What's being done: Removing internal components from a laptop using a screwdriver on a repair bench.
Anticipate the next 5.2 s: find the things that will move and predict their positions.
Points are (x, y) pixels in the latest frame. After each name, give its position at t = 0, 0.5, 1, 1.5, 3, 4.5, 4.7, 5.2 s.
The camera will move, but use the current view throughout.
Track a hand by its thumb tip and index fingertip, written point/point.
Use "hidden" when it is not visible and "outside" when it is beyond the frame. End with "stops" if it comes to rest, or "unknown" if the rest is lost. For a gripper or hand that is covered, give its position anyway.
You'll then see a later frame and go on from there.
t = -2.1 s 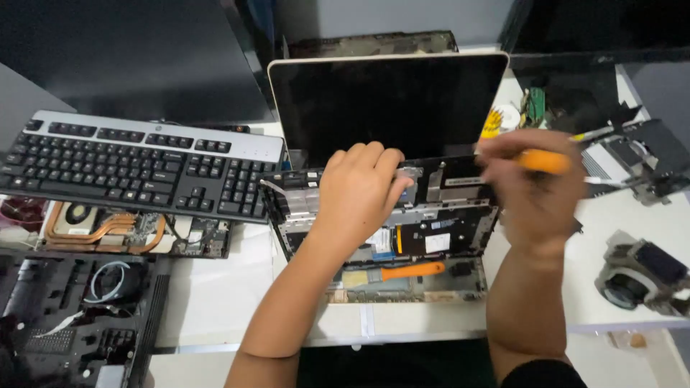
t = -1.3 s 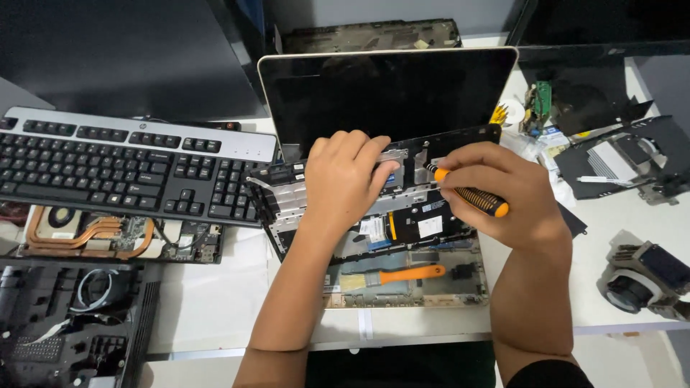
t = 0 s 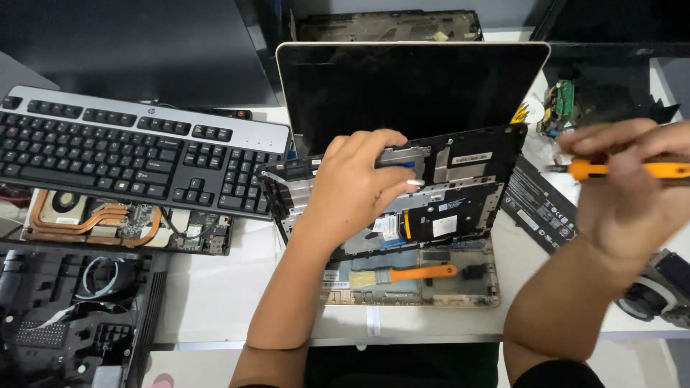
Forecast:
orange and black screwdriver: (620, 170) (438, 195) (627, 125) (555, 120) (426, 257) (432, 246) (432, 249) (431, 255)
yellow screwdriver bit holder: (520, 114) (520, 114) (520, 114) (513, 122) (404, 253) stops
black laptop keyboard top case: (395, 197) (398, 197) (409, 186) (396, 182) (406, 186) (406, 172) stops
left hand: (416, 181)/(407, 179) (417, 196)/(391, 197) (412, 169)/(408, 144) (393, 163)/(400, 141) (414, 157)/(430, 152) (413, 167)/(420, 156) stops
right hand: (617, 153)/(629, 154) (409, 197)/(415, 192) (595, 115)/(586, 103) (521, 124)/(538, 112) (400, 272)/(406, 234) (433, 250)/(417, 230) (436, 249)/(418, 233) (436, 254)/(419, 236)

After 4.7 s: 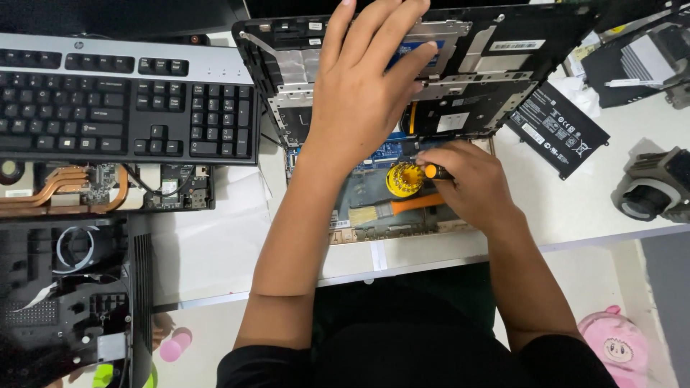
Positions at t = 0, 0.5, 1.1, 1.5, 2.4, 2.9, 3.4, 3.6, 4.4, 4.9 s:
orange and black screwdriver: (437, 171) (436, 177) (453, 173) (435, 167) (471, 59) (476, 48) (482, 56) (479, 50) (481, 45) (564, 128)
yellow screwdriver bit holder: (404, 180) (404, 180) (404, 180) (407, 174) (435, 74) (437, 65) (441, 73) (439, 69) (443, 64) (495, 140)
black laptop keyboard top case: (408, 78) (407, 79) (406, 79) (405, 77) (412, 58) (411, 55) (414, 58) (414, 55) (418, 51) (410, 74)
left hand: (415, 74)/(424, 54) (415, 78)/(424, 54) (411, 63)/(426, 54) (380, 56)/(425, 17) (442, 98)/(392, 90) (440, 90)/(387, 90) (440, 82)/outside (432, 72)/outside (424, 54)/outside (377, 23)/outside
right hand: (441, 171)/(422, 155) (440, 176)/(423, 158) (447, 181)/(446, 114) (407, 194)/(411, 117) (425, 91)/(459, 29) (429, 81)/(459, 17) (436, 89)/(456, 21) (433, 80)/(457, 16) (437, 73)/(461, 14) (497, 169)/(525, 77)

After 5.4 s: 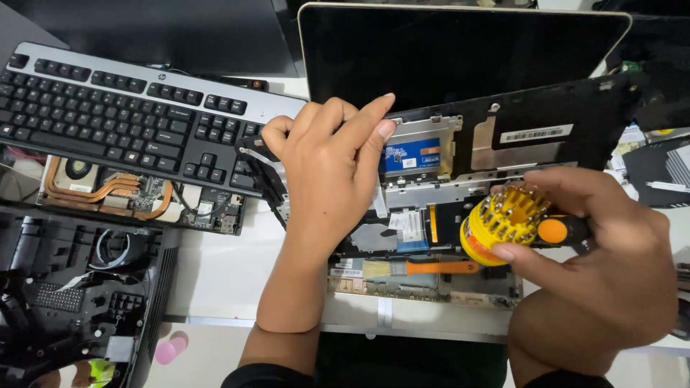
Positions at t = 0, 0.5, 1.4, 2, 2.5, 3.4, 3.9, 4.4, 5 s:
orange and black screwdriver: (561, 231) (544, 210) (514, 181) (517, 191) (516, 199) (505, 200) (507, 199) (503, 200) (501, 198)
yellow screwdriver bit holder: (501, 224) (490, 210) (460, 185) (457, 188) (455, 193) (447, 192) stops
black laptop keyboard top case: (426, 178) (422, 173) (438, 161) (443, 168) (444, 168) (442, 166) stops
left hand: (382, 119)/(393, 99) (382, 114)/(392, 95) (430, 120)/(438, 108) (424, 192)/(450, 155) (448, 217)/(447, 153) (433, 216)/(441, 155) (431, 206)/(448, 155) stops
right hand: (499, 253)/(538, 175) (486, 231)/(521, 161) (463, 208)/(469, 150) (451, 218)/(472, 159) (448, 226)/(473, 172) (433, 230)/(465, 168) (439, 227)/(470, 174) (432, 227)/(467, 172) (431, 226)/(462, 169)

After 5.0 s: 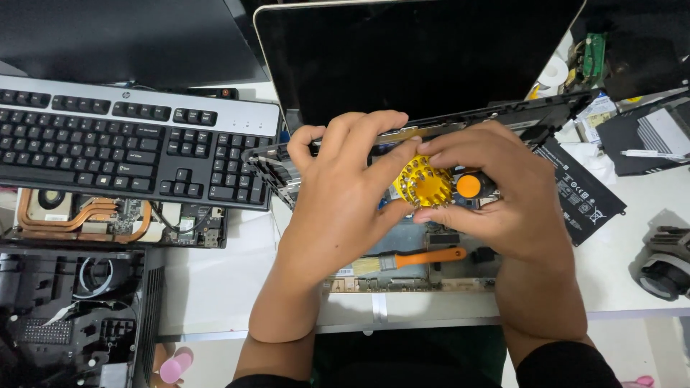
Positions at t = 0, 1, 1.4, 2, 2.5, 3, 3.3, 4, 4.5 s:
orange and black screwdriver: (473, 186) (472, 187) (493, 179) (487, 181) (483, 182) (478, 180) (480, 178) (479, 186) (487, 183)
left hand: (410, 198)/(414, 147) (411, 198)/(415, 147) (412, 185)/(424, 143) (402, 183)/(423, 141) (402, 186)/(421, 141) (404, 186)/(421, 140) (399, 183)/(421, 142) (387, 181)/(423, 143) (387, 181)/(420, 142)
right hand: (409, 221)/(432, 162) (409, 221)/(433, 161) (432, 226)/(448, 163) (426, 217)/(441, 165) (423, 214)/(439, 165) (425, 214)/(438, 163) (426, 214)/(442, 166) (423, 215)/(444, 152) (433, 213)/(454, 136)

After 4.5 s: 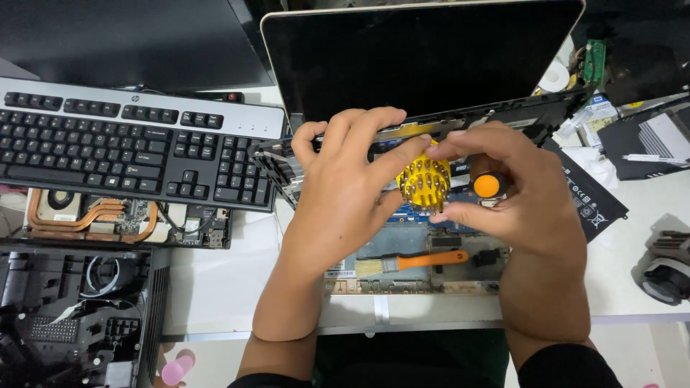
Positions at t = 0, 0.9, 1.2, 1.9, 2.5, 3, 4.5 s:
left hand: (390, 183)/(422, 144) (391, 184)/(420, 143) (400, 187)/(420, 143) (407, 192)/(420, 143) (426, 196)/(420, 142) stops
right hand: (435, 214)/(455, 138) (430, 206)/(450, 141) (428, 215)/(449, 140) (431, 213)/(450, 142) (433, 209)/(452, 137) (441, 195)/(446, 142) (431, 199)/(443, 147)

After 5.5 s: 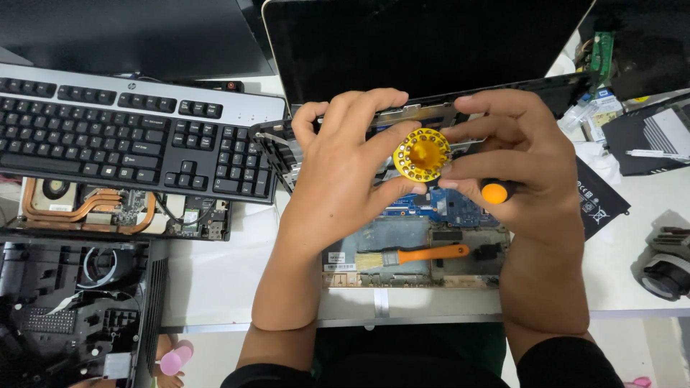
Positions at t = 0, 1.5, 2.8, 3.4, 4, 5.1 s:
orange and black screwdriver: (496, 190) (495, 198) (515, 203) (503, 191) stops
left hand: (433, 182)/(414, 126) (394, 168)/(423, 130) (392, 168)/(427, 129) (403, 173)/(426, 132) (399, 175)/(425, 136) (395, 173)/(423, 135)
right hand: (446, 175)/(447, 173) (464, 171)/(443, 192) (457, 181)/(463, 172) (457, 154)/(452, 154) (456, 161)/(449, 154) (450, 161)/(448, 158)

